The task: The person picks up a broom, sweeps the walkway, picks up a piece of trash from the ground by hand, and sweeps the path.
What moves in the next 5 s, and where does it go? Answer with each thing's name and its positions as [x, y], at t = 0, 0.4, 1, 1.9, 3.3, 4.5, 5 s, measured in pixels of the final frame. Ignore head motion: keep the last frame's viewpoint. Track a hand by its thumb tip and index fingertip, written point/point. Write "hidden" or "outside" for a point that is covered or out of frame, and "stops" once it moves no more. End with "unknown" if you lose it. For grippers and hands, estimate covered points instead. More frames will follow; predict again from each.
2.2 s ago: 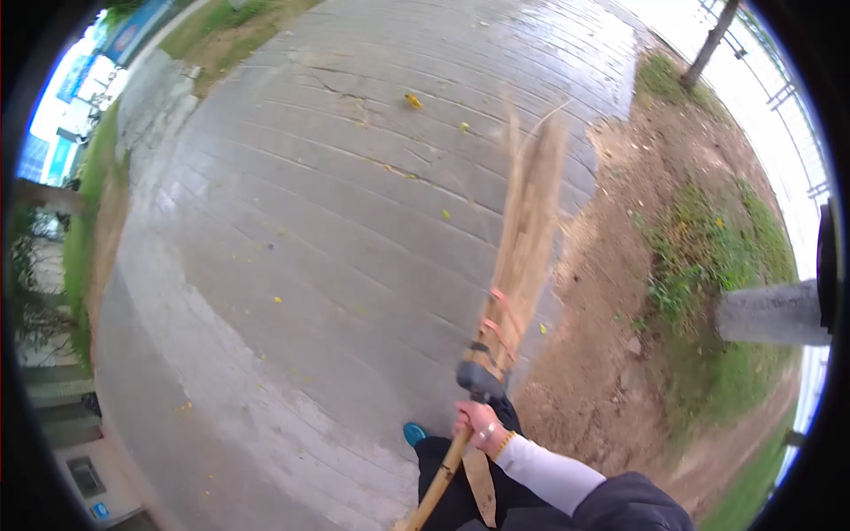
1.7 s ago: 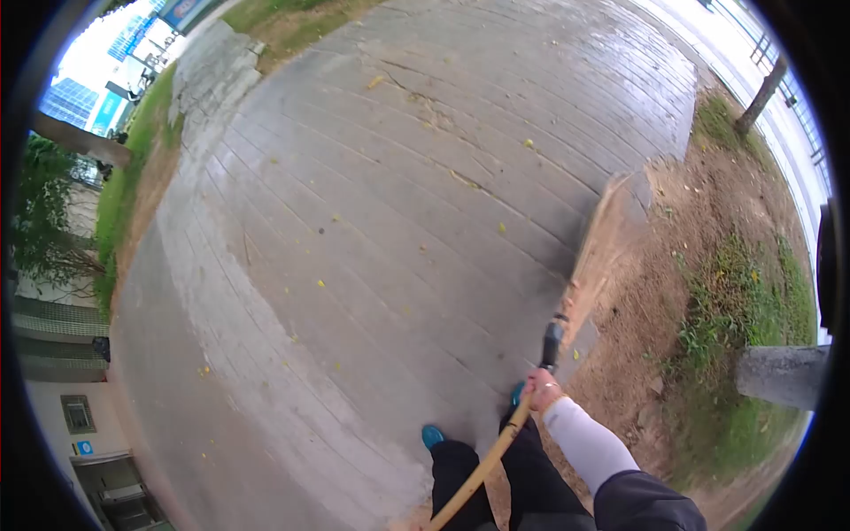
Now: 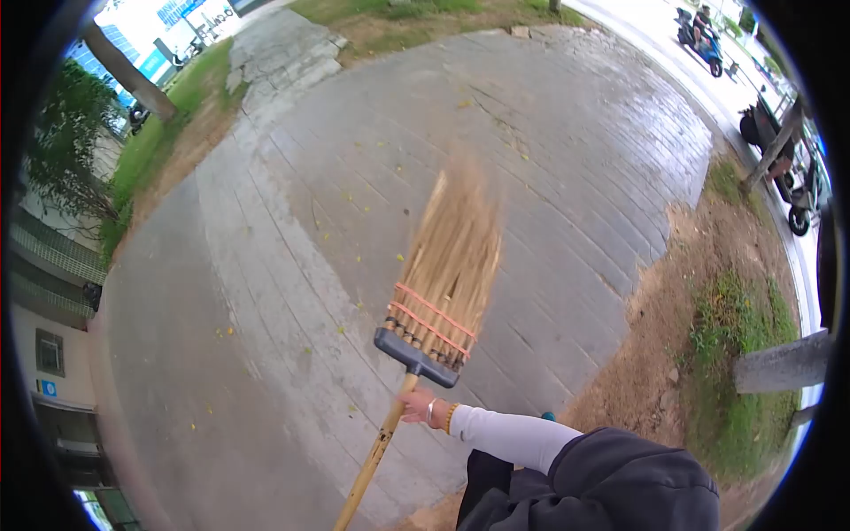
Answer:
straw broom with bamboo handle: hidden hidden hidden [743, 240] [717, 273] [726, 275] hidden

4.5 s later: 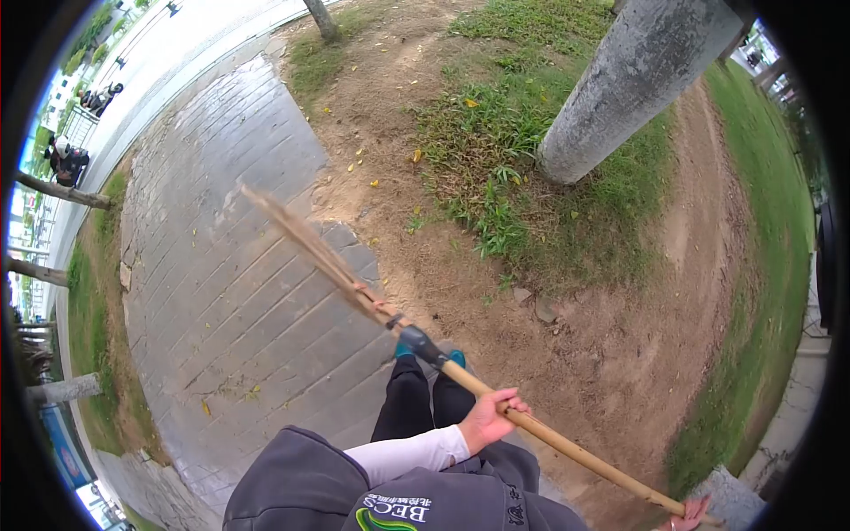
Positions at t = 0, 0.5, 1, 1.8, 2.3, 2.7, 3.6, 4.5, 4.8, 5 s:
straw broom with bamboo handle: [434, 357] hidden hidden [322, 209] [233, 296] [382, 272] [411, 269] [446, 155] [447, 104] [363, 136]

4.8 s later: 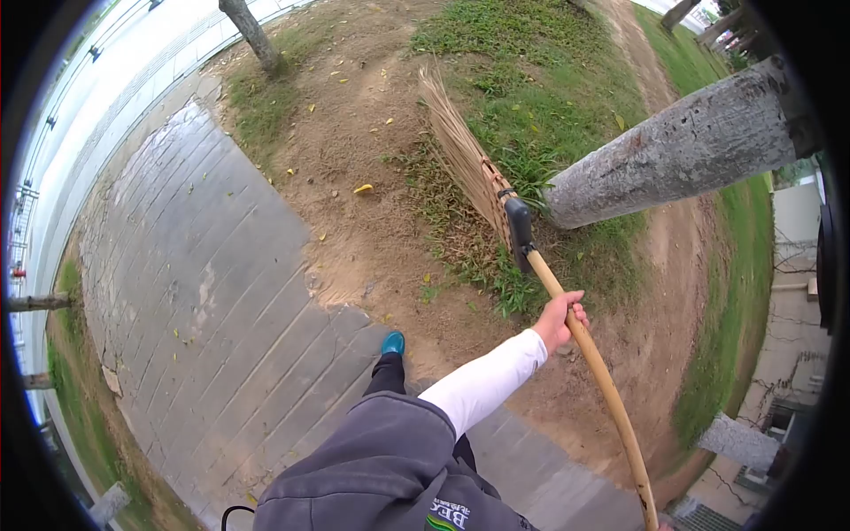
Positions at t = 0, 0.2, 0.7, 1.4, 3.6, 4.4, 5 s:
straw broom with bamboo handle: [527, 247] [419, 280] [438, 292] [373, 290] [301, 121] [302, 98] [238, 44]
left hand: [564, 284]/[557, 291] [477, 308]/[471, 316] [500, 329]/[493, 340] [446, 315]/[440, 324] [350, 101]/[345, 108] [351, 88]/[347, 93] [282, 45]/[277, 50]
right hand: outside/[680, 524] [668, 505]/[670, 495] [682, 507]/[682, 500] [688, 455]/[688, 447] [783, 248]/[769, 216] outside outside

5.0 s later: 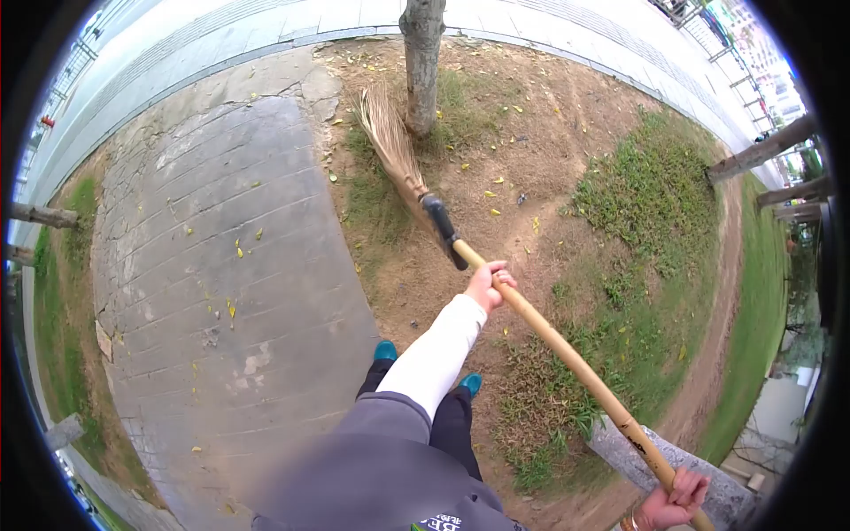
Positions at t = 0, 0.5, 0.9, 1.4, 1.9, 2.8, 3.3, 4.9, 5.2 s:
straw broom with bamboo handle: [453, 240] [386, 166] [416, 286] [378, 321] [508, 385] [491, 399] [475, 413] [444, 369] [504, 385]
left hand: [505, 263]/[497, 273] [457, 187]/[451, 203] [500, 312]/[491, 328] [440, 344]/[433, 358] [567, 416]/[562, 425] [556, 423]/[553, 430] [538, 431]/[535, 436] [514, 411]/[510, 417] [573, 431]/[568, 439]
right hand: [708, 495]/[698, 490] [726, 461]/[721, 454] [727, 496]/[729, 484] [661, 485]/[660, 480] outside/[695, 527] [688, 505]/[690, 499] [686, 503]/[686, 498] outside/[677, 519] outside

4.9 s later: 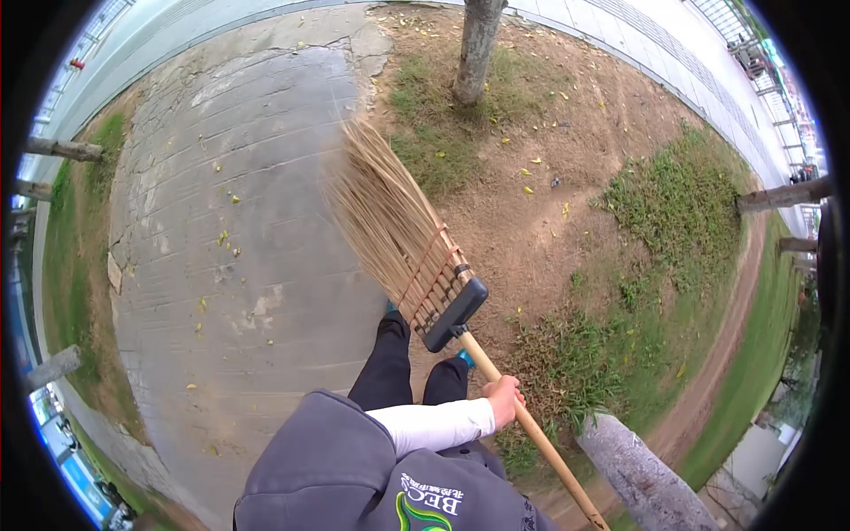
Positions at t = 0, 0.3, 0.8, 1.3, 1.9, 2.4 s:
straw broom with bamboo handle: [460, 331] [515, 356] [442, 322] [499, 367] [534, 243] hidden
left hand: [522, 382]/[517, 387] [577, 412]/[570, 419] [523, 382]/[516, 389] [573, 410]/[565, 418] [633, 302]/[626, 315] unknown
right hand: outside/[650, 530] outside outside unknown

